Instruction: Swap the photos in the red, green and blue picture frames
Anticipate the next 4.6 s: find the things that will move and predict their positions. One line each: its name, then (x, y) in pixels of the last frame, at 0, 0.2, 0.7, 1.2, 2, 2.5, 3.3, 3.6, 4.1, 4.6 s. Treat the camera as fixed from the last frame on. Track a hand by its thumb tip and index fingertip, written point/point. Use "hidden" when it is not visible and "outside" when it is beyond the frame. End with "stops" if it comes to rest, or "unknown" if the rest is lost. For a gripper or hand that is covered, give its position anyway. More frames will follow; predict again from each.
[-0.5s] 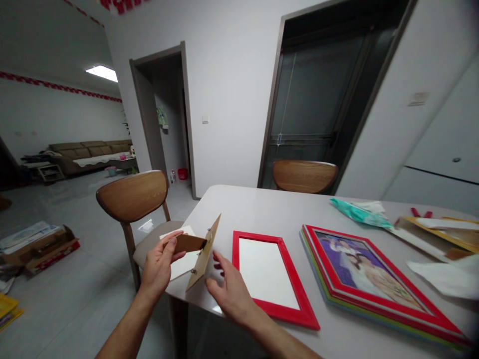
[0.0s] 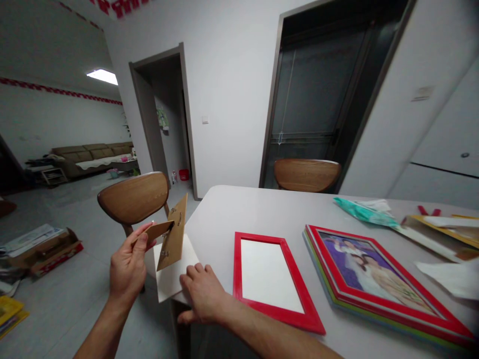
brown frame backing board with stand: (173, 233) (173, 239) (197, 257) (200, 259) (199, 260) (230, 257) (271, 274) (256, 272) (251, 270) (250, 269)
white-backed photo sheet: (177, 269) (188, 284) (278, 272) (276, 266) (272, 265) (272, 265) hidden hidden hidden hidden
small red picture frame: (272, 276) (272, 276) (272, 276) (272, 276) (272, 276) (272, 276) (272, 276) (257, 274) (253, 272) (253, 272)
left hand: (146, 232)/(151, 223) (159, 241)/(162, 231) (217, 273)/(221, 263) (262, 309)/(258, 281) (187, 287)/(183, 268) (220, 275)/(220, 252) (270, 336)/(262, 294) (238, 317)/(242, 302) (240, 317)/(242, 302) (242, 317)/(242, 298)
right hand: (181, 310)/(185, 282) (205, 309)/(202, 311) (302, 293)/(283, 281) (279, 303)/(272, 298) (198, 291)/(205, 268) (266, 285)/(253, 262) (297, 293)/(285, 282) (277, 302)/(271, 291) (256, 297)/(251, 299) (256, 299)/(248, 302)

